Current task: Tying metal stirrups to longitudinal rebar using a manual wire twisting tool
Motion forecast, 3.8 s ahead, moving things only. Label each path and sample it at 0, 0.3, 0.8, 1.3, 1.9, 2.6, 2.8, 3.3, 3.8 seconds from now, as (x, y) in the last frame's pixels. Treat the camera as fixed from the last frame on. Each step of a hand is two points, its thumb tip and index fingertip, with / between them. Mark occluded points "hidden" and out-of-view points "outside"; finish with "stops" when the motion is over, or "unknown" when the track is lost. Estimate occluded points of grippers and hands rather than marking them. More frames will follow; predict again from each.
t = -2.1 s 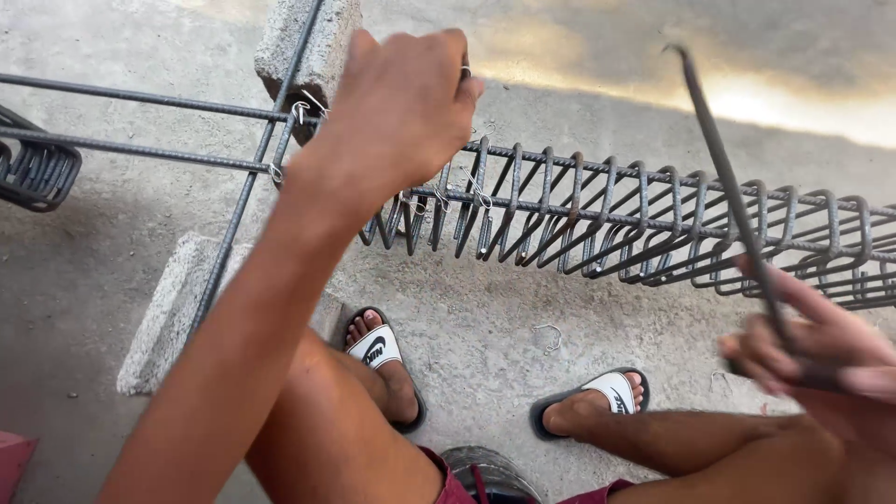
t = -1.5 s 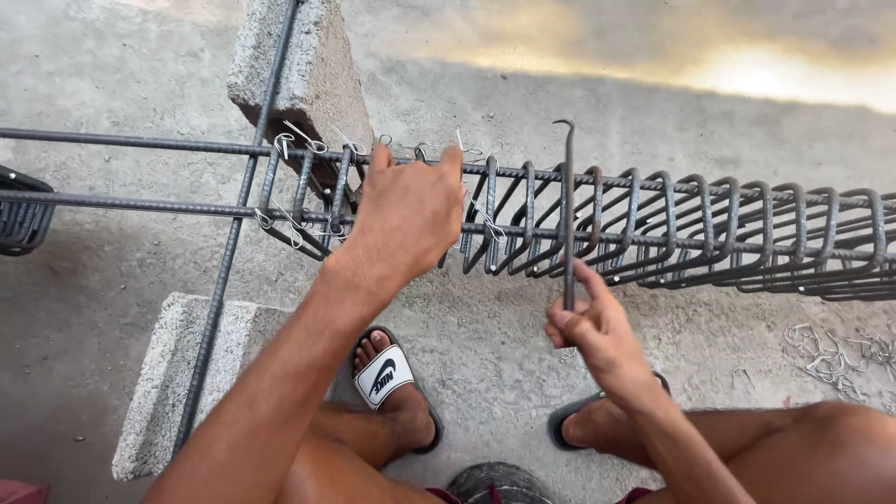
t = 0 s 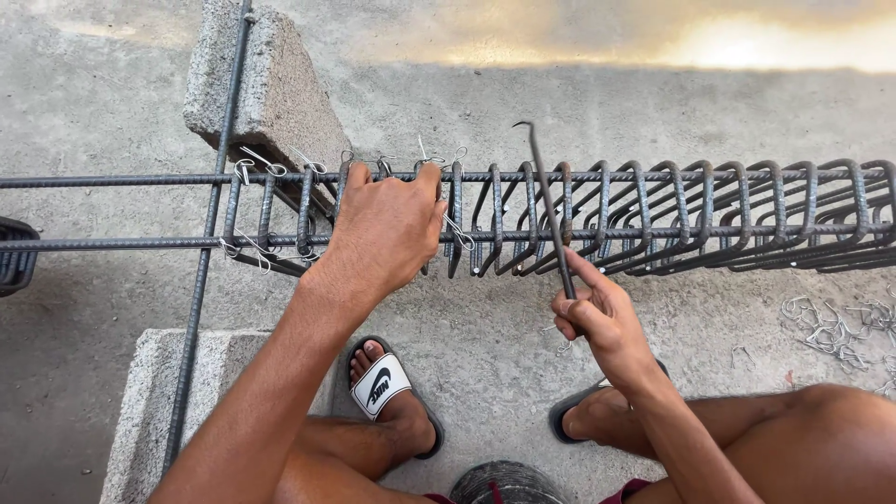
hooked metal wire twisting tool: (552, 224) (567, 221) (773, 133) (622, 211) (639, 209) (650, 195) (638, 201) (659, 190) (734, 138)
left hand: (438, 211)/(426, 201) (441, 207)/(427, 201) (553, 151)/(517, 188) (537, 158)/(515, 162) (533, 167)/(512, 168) (527, 173)/(502, 178) (523, 173)/(501, 179) (524, 175)/(501, 179) (581, 174)/(557, 198)
right hand: (567, 310)/(560, 249) (574, 303)/(569, 243) (761, 297)/(719, 172) (659, 261)/(628, 226) (675, 252)/(642, 221) (665, 255)/(653, 214) (673, 261)/(648, 223) (684, 250)/(666, 210) (777, 249)/(714, 170)

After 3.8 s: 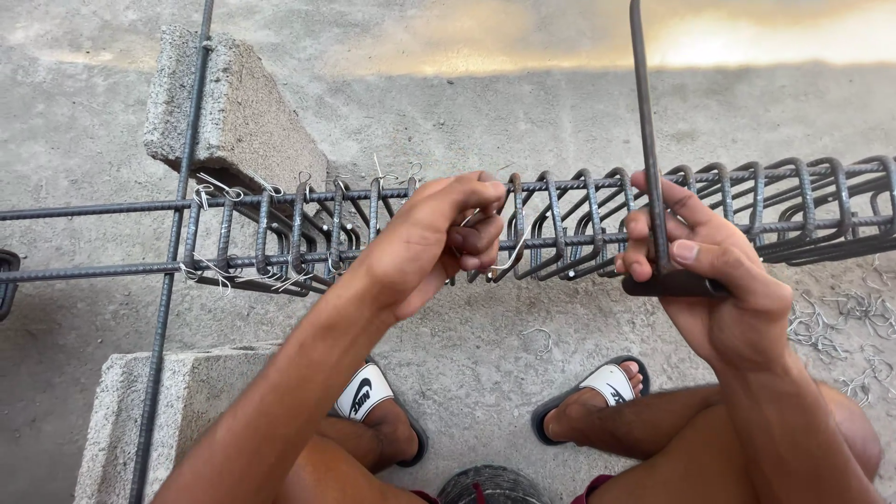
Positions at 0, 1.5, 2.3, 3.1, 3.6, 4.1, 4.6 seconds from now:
hooked metal wire twisting tool: (648, 147) (472, 383) (509, 315) (560, 237) (520, 281) (518, 241) (523, 284)
piece of thin silver tie wire: (510, 260) (479, 403) (523, 386) (519, 347) (516, 324) (531, 301) (535, 324)
left hand: (498, 188)/(476, 212) (471, 360)/(483, 369) (515, 395)/(488, 445) (543, 330)/(520, 377) (524, 353)/(461, 350) (525, 296)/(462, 323) (529, 329)/(468, 348)
right hand: (689, 255)/(638, 178) (509, 401)/(507, 396) (538, 376)/(557, 418) (578, 287)/(594, 335) (539, 315)/(581, 344) (541, 287)/(552, 330) (542, 318)/(574, 342)

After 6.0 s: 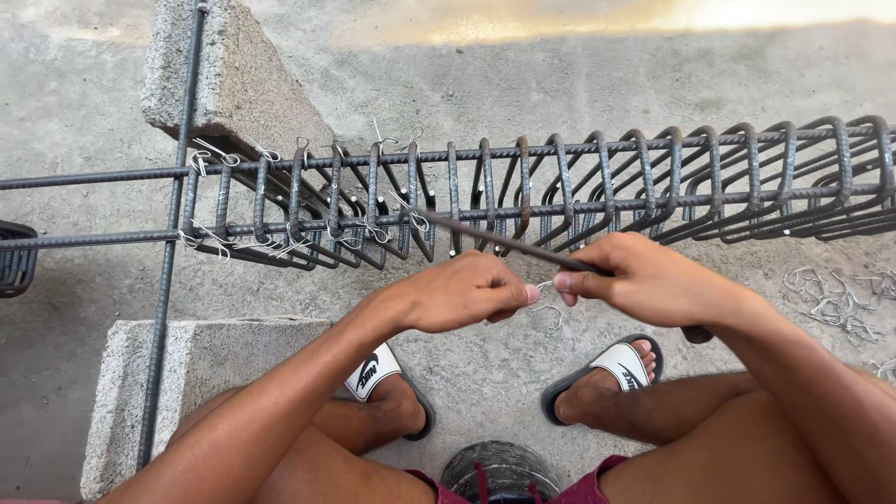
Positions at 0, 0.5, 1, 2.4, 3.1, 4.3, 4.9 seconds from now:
hooked metal wire twisting tool: (532, 251) (565, 210) (528, 227) (496, 262) (479, 292) (481, 254) (478, 230)
piece of thin silver tie wire: (543, 286) (550, 257) (543, 279) (525, 280) (520, 278) (518, 274) (514, 262)
left hand: (530, 286)/(488, 322) (531, 255)/(528, 289) (541, 263)/(536, 306) (556, 304)/(526, 321) (551, 317)/(490, 322) (553, 298)/(513, 308) (545, 284)/(514, 301)
right hand: (571, 280)/(585, 311) (587, 253)/(576, 287) (545, 281)/(551, 309) (565, 295)/(558, 306) (543, 308)/(549, 307) (546, 274)/(552, 292) (543, 261)/(555, 278)

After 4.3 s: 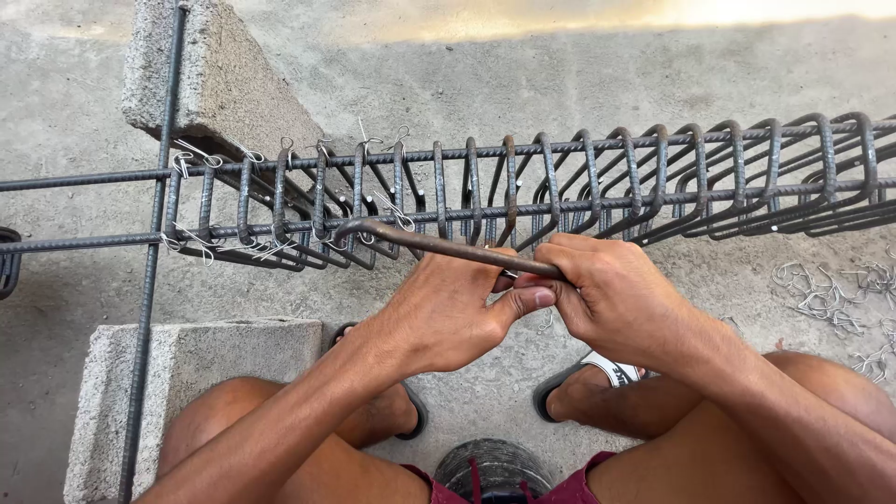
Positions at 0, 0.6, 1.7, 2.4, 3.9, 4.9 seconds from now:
hooked metal wire twisting tool: (476, 255) (472, 231) (477, 202) (554, 129) (513, 189) (496, 238)
piece of thin silver tie wire: (512, 274) (509, 262) (502, 245) (512, 202) (502, 202) (514, 249)
left hand: (547, 297)/(508, 308) (539, 284)/(510, 301) (503, 266)/(487, 289) (485, 225)/(467, 246) (482, 190)/(452, 238) (504, 221)/(457, 270)
right hand: (540, 273)/(548, 291) (537, 260)/(550, 277) (522, 243)/(520, 240) (584, 198)/(576, 181) (571, 225)/(544, 200) (542, 267)/(533, 266)

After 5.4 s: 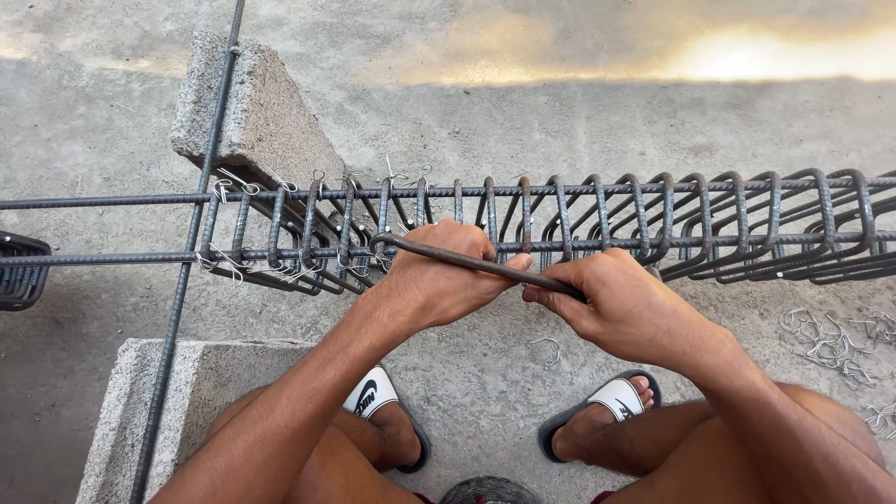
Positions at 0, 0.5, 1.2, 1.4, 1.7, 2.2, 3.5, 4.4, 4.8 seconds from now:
hooked metal wire twisting tool: (497, 269) (499, 263) (500, 259) (503, 259) (514, 253) (514, 264) (538, 210) (559, 181) (560, 180)
piece of thin silver tie wire: (527, 278) (528, 279) (527, 279) (528, 280) (528, 279) (532, 286) (525, 269) (515, 206) (523, 194)
left hand: (527, 258)/(471, 302) (533, 256)/(474, 290) (532, 256)/(484, 282) (535, 262)/(485, 292) (533, 261)/(479, 293) (540, 262)/(482, 296) (533, 232)/(476, 285) (482, 182)/(441, 224) (484, 199)/(478, 231)
right hand: (545, 300)/(556, 323) (544, 300)/(569, 324) (547, 295)/(567, 319) (541, 299)/(568, 327) (532, 286)/(572, 325) (535, 301)/(585, 332) (537, 279)/(547, 322) (572, 233)/(558, 225) (583, 222)/(588, 184)

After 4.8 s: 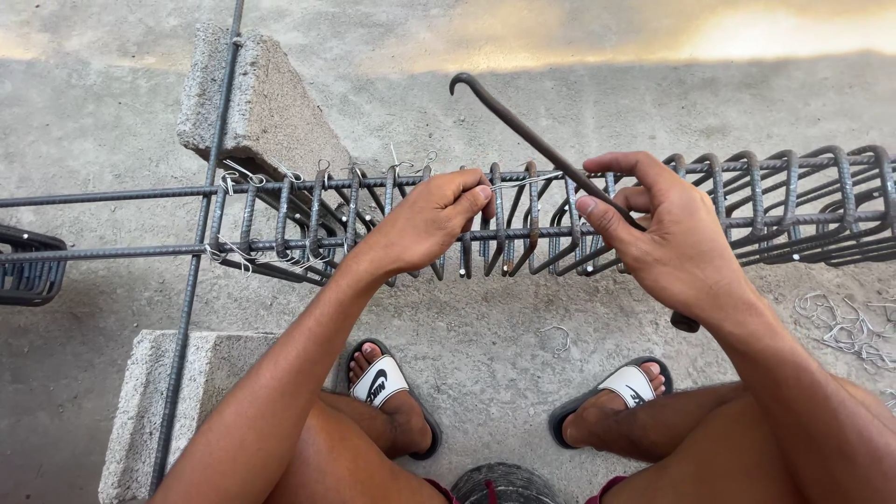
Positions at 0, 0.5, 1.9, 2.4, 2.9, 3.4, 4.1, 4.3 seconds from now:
hooked metal wire twisting tool: (563, 165) (580, 151) (570, 160) (571, 163) (572, 162) (605, 130) (564, 207) (568, 212)
piece of thin silver tie wire: (525, 181) (540, 187) (539, 201) (543, 207) (544, 208) (533, 187) (531, 259) (533, 261)
left hand: (486, 187)/(481, 220) (497, 196)/(499, 223) (513, 208)/(515, 211) (510, 213)/(517, 221) (508, 216)/(518, 230) (503, 216)/(505, 227) (505, 269)/(499, 287) (501, 273)/(497, 290)
right hand: (586, 208)/(591, 169) (600, 196)/(599, 167) (588, 197)/(584, 201) (589, 198)/(584, 200) (591, 197)/(585, 199) (627, 174)/(611, 183) (563, 262)/(571, 261) (572, 260)/(570, 249)

